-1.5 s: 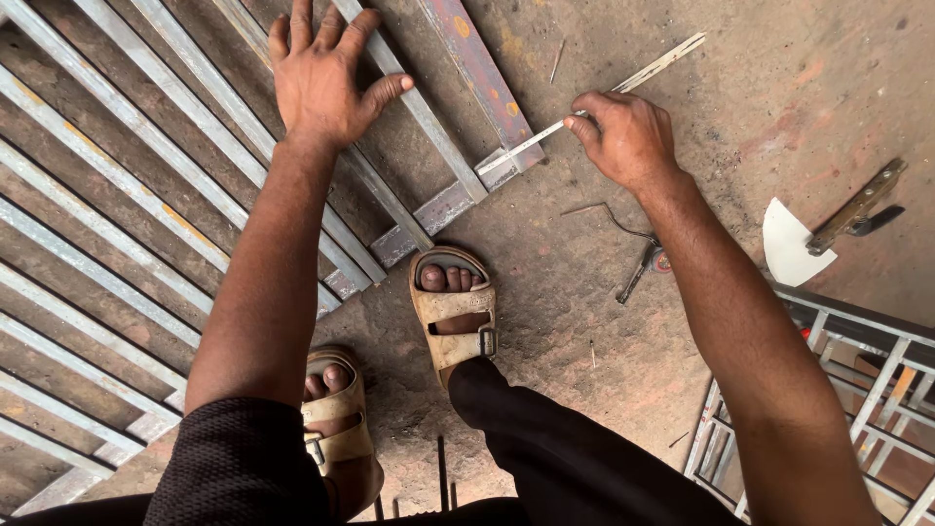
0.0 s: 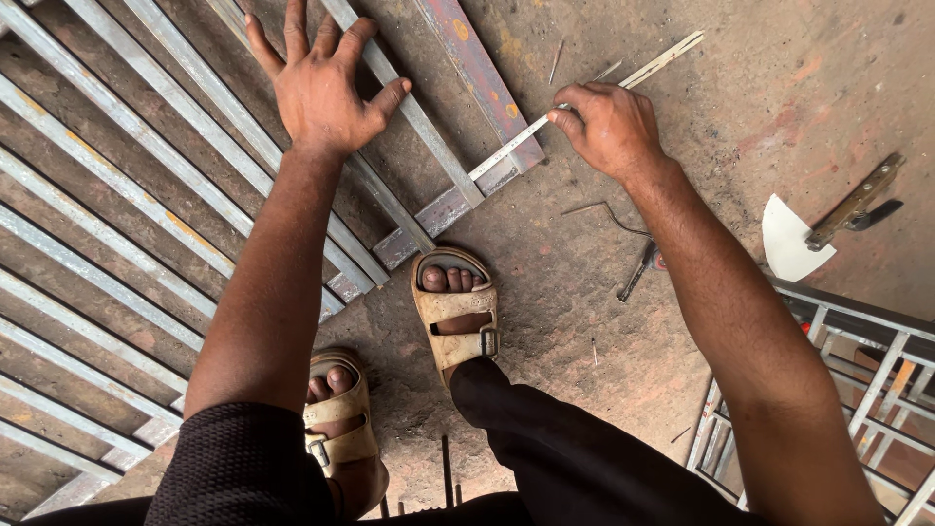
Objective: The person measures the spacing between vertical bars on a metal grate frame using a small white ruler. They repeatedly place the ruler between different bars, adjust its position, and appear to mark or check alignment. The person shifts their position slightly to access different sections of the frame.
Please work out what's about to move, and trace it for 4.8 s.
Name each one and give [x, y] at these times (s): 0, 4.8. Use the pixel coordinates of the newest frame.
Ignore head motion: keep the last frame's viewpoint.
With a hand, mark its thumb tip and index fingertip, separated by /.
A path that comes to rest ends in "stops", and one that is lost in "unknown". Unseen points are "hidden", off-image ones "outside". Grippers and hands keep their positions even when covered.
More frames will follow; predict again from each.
small white ruler: [538, 126] [508, 145]
left hand: [408, 82]/[366, 20] [273, 15]/outside
right hand: [551, 117]/[562, 105] [521, 139]/[533, 125]

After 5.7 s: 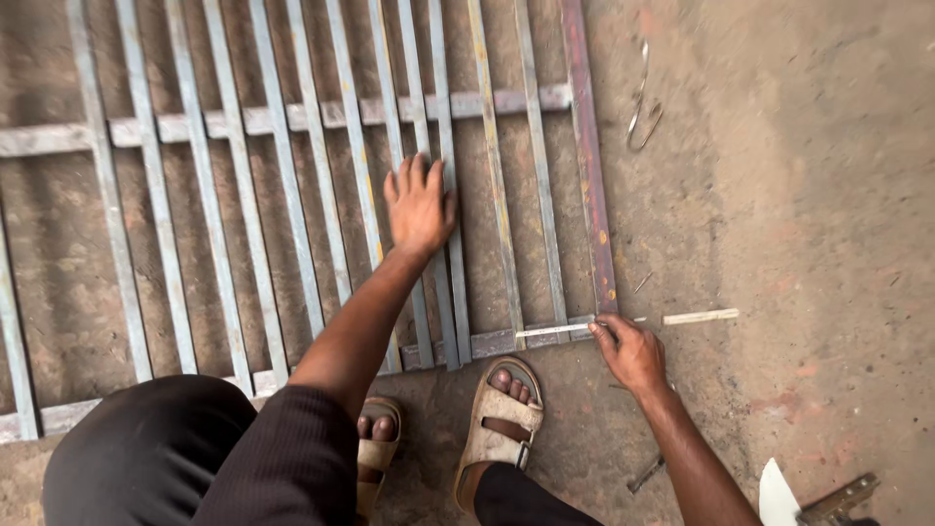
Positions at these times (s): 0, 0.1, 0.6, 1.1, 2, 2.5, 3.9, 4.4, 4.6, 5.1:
small white ruler: [579, 326] [580, 319] [678, 250] [539, 293] [567, 323] [559, 320] [559, 344] [613, 306] [634, 298] [651, 311]
left hand: [449, 195]/[435, 159] [434, 202]/[421, 163] [335, 217]/[302, 157] [120, 203]/[167, 175] [115, 211]/[135, 149] [108, 220]/[92, 151] [117, 228]/[80, 160] [86, 233]/[47, 161] [108, 242]/[78, 174] [245, 317]/[229, 253]
right hand: [591, 328]/[599, 319] [596, 321]/[604, 311] [726, 268]/[744, 249] [568, 306]/[588, 271] [600, 335]/[616, 304] [585, 332]/[605, 300] [588, 348]/[609, 318] [643, 318]/[667, 299] [664, 312]/[687, 301] [678, 321]/[704, 314]

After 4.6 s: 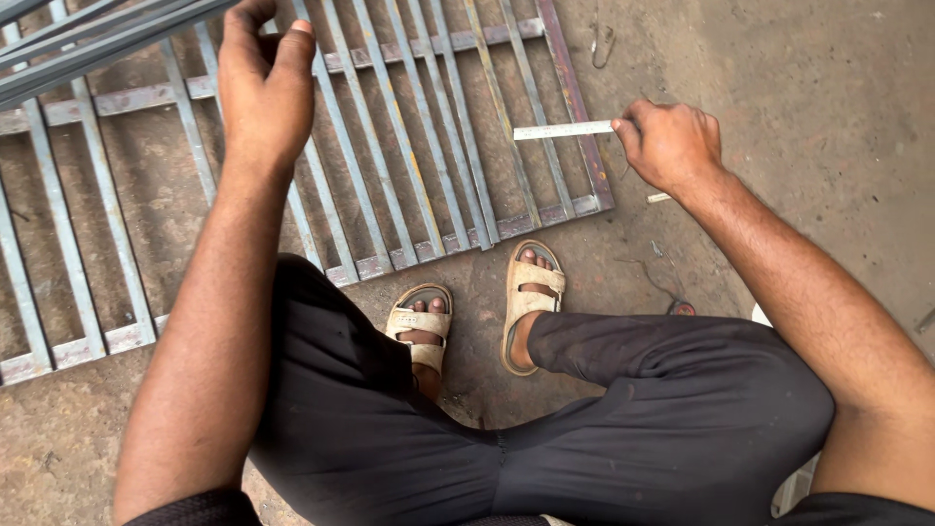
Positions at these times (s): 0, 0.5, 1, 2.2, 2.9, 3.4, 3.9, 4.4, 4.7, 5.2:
small white ruler: [596, 127] [611, 142] [615, 154] [594, 153] [588, 160] [585, 162] [584, 169] [585, 171] [585, 173] [576, 172]
left hand: [299, 30]/[275, 7] [370, 73]/[356, 46] [413, 135]/[400, 101] [419, 159]/[380, 103] [412, 153]/[375, 102] [411, 151]/[376, 87] [411, 151]/[377, 87] [409, 156]/[377, 91] [405, 159]/[380, 93] [408, 162]/[379, 98]
right hand: [616, 125]/[632, 123] [629, 138]/[646, 136] [630, 153]/[647, 147] [614, 150]/[628, 141] [604, 155]/[616, 139] [602, 158]/[614, 144] [603, 164]/[615, 149] [600, 166]/[611, 149] [601, 167]/[614, 151] [592, 166]/[606, 156]

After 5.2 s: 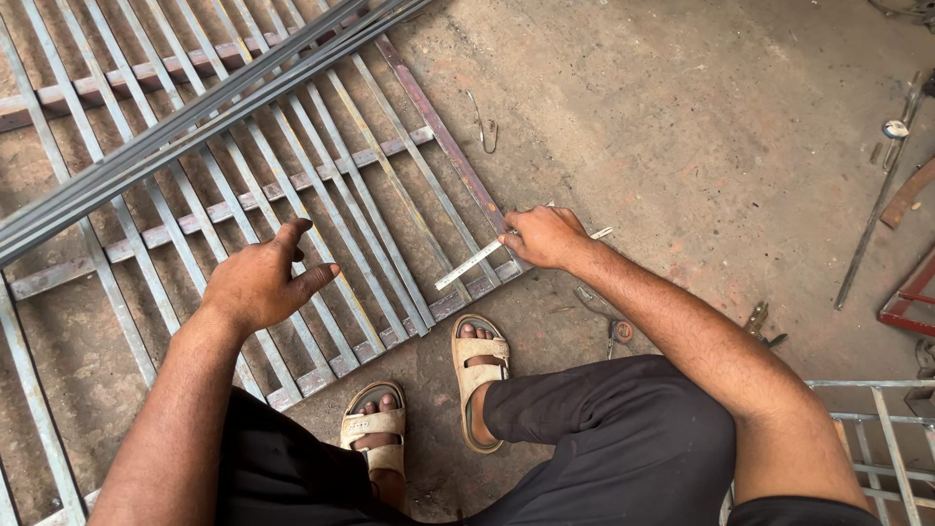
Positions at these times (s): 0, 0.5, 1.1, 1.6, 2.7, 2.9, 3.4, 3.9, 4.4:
small white ruler: [491, 248] [493, 251] [496, 254] [497, 248] [501, 234] [495, 229] [497, 226] [491, 229] [488, 235]
left hand: [336, 274]/[302, 225] [340, 274]/[306, 226] [337, 276]/[307, 228] [338, 280]/[308, 234] [341, 281]/[309, 240] [344, 283]/[315, 243] [345, 280]/[314, 238] [345, 275]/[306, 225] [345, 276]/[312, 234]
right hand: [501, 241]/[512, 230] [504, 243]/[515, 232] [506, 248]/[511, 232] [506, 243]/[512, 229] [512, 230]/[522, 221] [509, 226]/[524, 220] [509, 221]/[525, 218] [502, 226]/[519, 222] [497, 228]/[513, 222]

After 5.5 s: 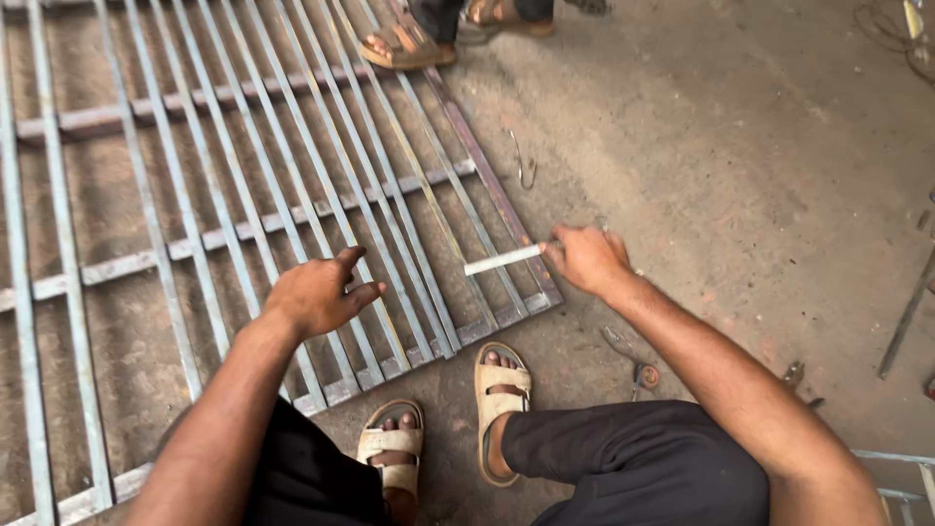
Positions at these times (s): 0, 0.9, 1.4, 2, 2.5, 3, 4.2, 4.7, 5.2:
small white ruler: [529, 251] [584, 321] [575, 326] [573, 331] [581, 345] [594, 341] [604, 346] [613, 340] [580, 359]
grey metal bar: [371, 146] [371, 146] [451, 186] [441, 158] [411, 166] [398, 197] [407, 224] [422, 216] [437, 207]
grey metal bar: [354, 152] [354, 152] [354, 152] [354, 152] [412, 140] [394, 191] [357, 194] stops
grey metal bar: [333, 158] [333, 158] [333, 158] [333, 158] [333, 158] [403, 161] [392, 124] stops
left hand: [387, 287]/[362, 244] [480, 265]/[471, 231] [433, 227]/[413, 202] [427, 199]/[412, 177] [392, 166]/[373, 139] [372, 178]/[352, 159] [378, 193]/[366, 198] unknown
right hand: [545, 244]/[556, 235] [596, 317]/[602, 317] [584, 323]/[587, 314] [581, 328]/[584, 320] [599, 335]/[602, 332] [609, 334]/[613, 330] [615, 340]/[616, 336] [619, 333]/[620, 335] [587, 353]/[587, 347]

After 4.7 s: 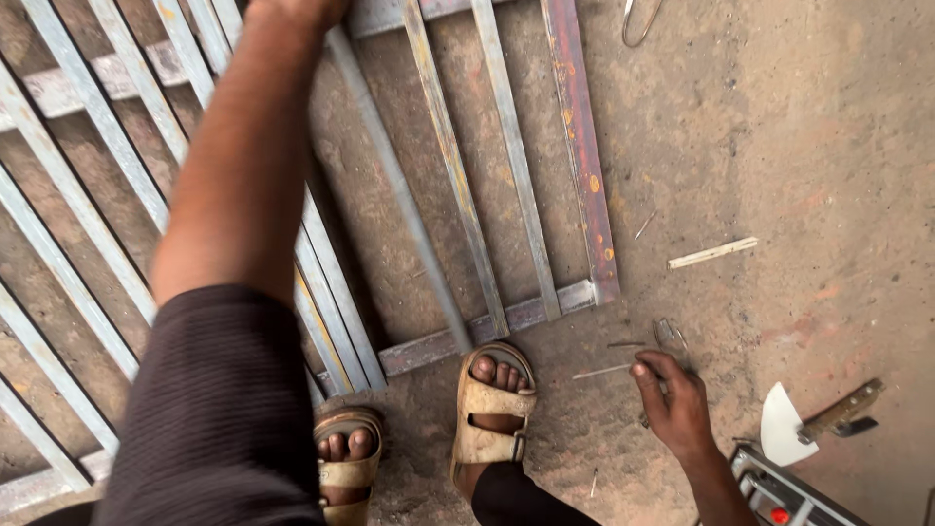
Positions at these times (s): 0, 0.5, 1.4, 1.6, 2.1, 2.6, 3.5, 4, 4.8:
small white ruler: [625, 367] [570, 383] [562, 366] [571, 362] [583, 319] [618, 296] [637, 266] [632, 273] [629, 271]
grey metal bar: [355, 156] [387, 148] [360, 59] [360, 66] [387, 94] [425, 212] [426, 265] [425, 259] [420, 256]
right hand: [637, 368]/[639, 356] [582, 383]/[587, 365] [578, 363]/[580, 352] [585, 361]/[586, 349] [602, 327]/[605, 313] [639, 302]/[661, 285] [648, 268]/[664, 256] [638, 270]/[655, 263] [634, 271]/[652, 263]

